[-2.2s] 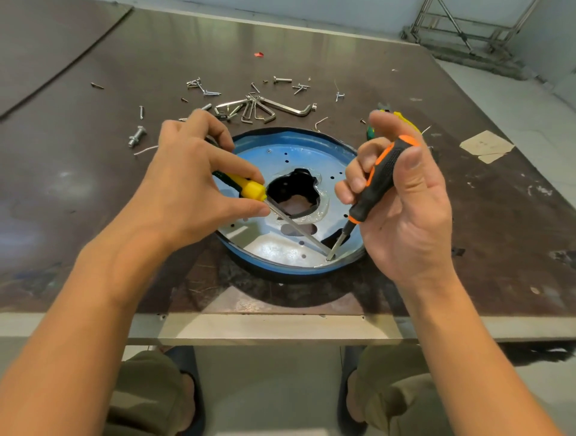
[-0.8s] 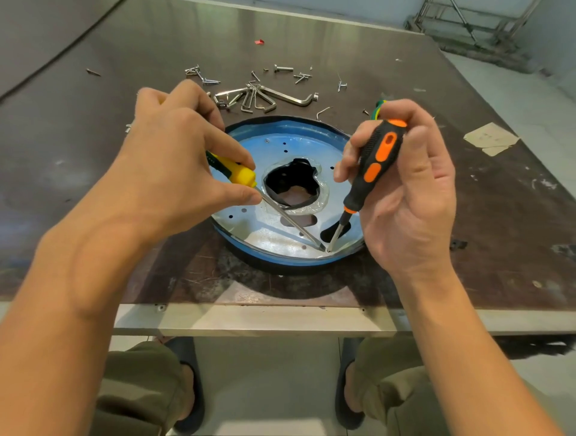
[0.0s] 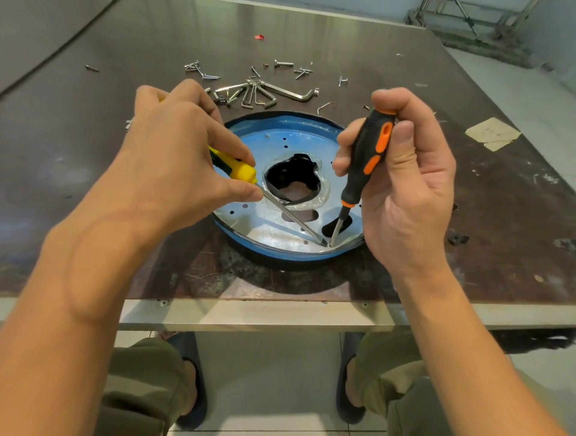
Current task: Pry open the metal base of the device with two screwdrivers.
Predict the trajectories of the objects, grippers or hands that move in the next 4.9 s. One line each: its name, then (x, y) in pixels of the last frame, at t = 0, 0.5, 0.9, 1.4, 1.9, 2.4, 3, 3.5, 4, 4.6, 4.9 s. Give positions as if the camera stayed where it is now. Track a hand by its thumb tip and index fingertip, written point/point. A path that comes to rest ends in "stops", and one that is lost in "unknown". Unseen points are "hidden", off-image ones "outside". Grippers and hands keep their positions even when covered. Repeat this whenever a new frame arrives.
yellow-handled screwdriver: (245, 173) (247, 173) (246, 175) (244, 178) (240, 182) (235, 192) stops
left hand: (268, 194)/(260, 154) (270, 193)/(260, 154) (270, 193)/(258, 156) (267, 196)/(255, 159) (266, 201)/(252, 169) (263, 212)/(241, 178) (263, 200)/(255, 182) stops
right hand: (389, 126)/(364, 108) (384, 121)/(366, 106) (393, 117)/(376, 106) (387, 120)/(372, 101) (386, 125)/(371, 105) (390, 119)/(374, 106) (395, 118)/(373, 103) (388, 130)/(371, 107) (395, 123)/(380, 103) (392, 121)/(371, 105) (391, 122)/(383, 104)

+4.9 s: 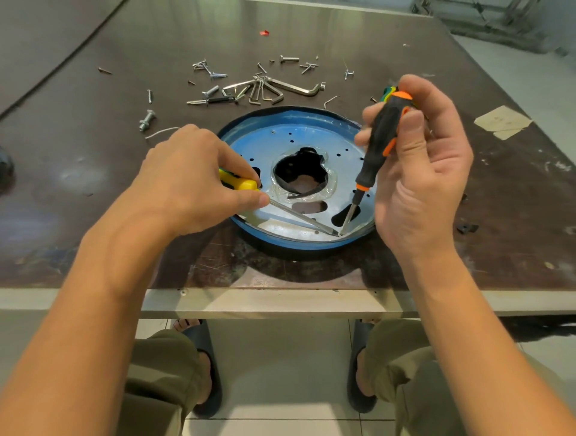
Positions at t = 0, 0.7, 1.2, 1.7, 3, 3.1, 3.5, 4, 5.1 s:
black and orange screwdriver: (373, 162) (373, 165) (365, 165) (361, 161) (377, 164) (376, 163) (372, 160) (377, 162) (373, 160)
right hand: (397, 113)/(389, 95) (366, 115)/(379, 98) (370, 111)/(368, 85) (376, 122)/(374, 81) (400, 116)/(387, 96) (384, 122)/(384, 91) (399, 116)/(384, 90) (393, 116)/(401, 96) (388, 117)/(382, 95)

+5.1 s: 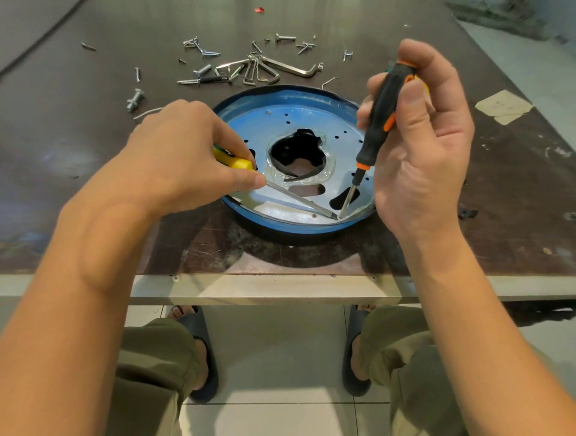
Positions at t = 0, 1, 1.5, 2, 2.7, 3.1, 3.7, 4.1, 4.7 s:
right hand: (392, 92)/(387, 68) (390, 87)/(380, 67) (380, 78)/(382, 61) (396, 91)/(388, 61) (392, 83)/(388, 61) (398, 81)/(388, 66) (412, 79)/(393, 67) (409, 81)/(396, 67) (404, 92)/(398, 65)

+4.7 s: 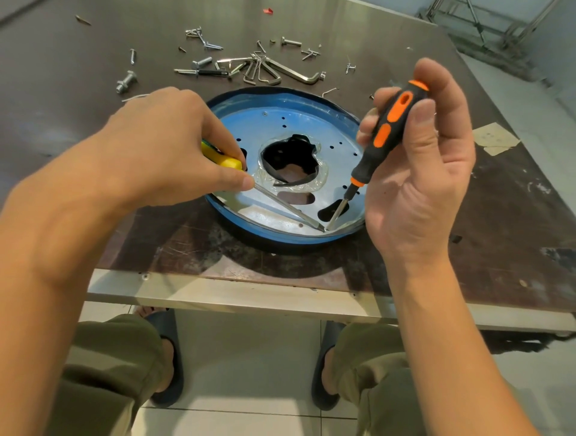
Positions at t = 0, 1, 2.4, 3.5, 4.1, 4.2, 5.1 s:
right hand: (405, 110)/(402, 82) (405, 98)/(399, 78) (409, 118)/(400, 79) (399, 113)/(392, 78) (391, 108)/(395, 80) (380, 113)/(395, 79) (397, 115)/(391, 78)

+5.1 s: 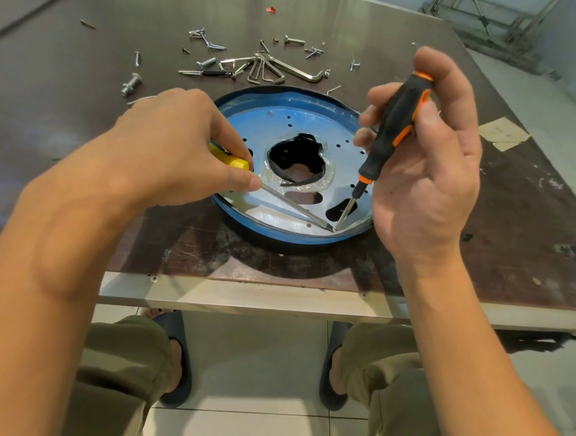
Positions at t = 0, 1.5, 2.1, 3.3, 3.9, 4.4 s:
right hand: (407, 111)/(400, 74) (402, 110)/(403, 76) (416, 113)/(404, 80) (415, 103)/(404, 79) (401, 113)/(398, 76) (398, 108)/(397, 73)

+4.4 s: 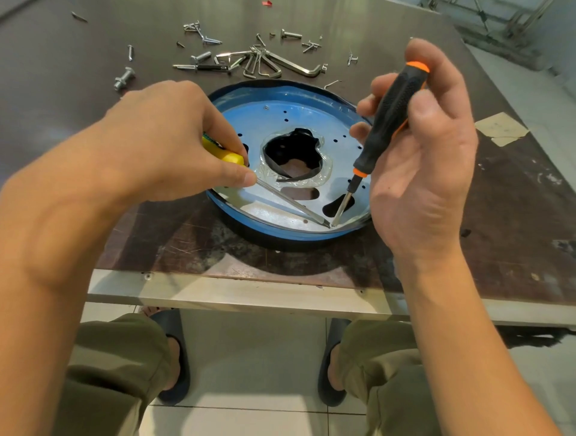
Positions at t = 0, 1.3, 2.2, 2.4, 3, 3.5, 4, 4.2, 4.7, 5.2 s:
black and orange screwdriver: (375, 144) (380, 146) (385, 149) (387, 150) (383, 146) (378, 144) (386, 149) (382, 146) (376, 144) (376, 145)
right hand: (396, 100)/(394, 64) (397, 104)/(409, 64) (418, 103)/(406, 70) (402, 96)/(410, 62) (409, 98)/(404, 66) (386, 102)/(406, 54) (411, 107)/(407, 69) (393, 98)/(406, 65) (400, 103)/(403, 58) (371, 107)/(387, 66)

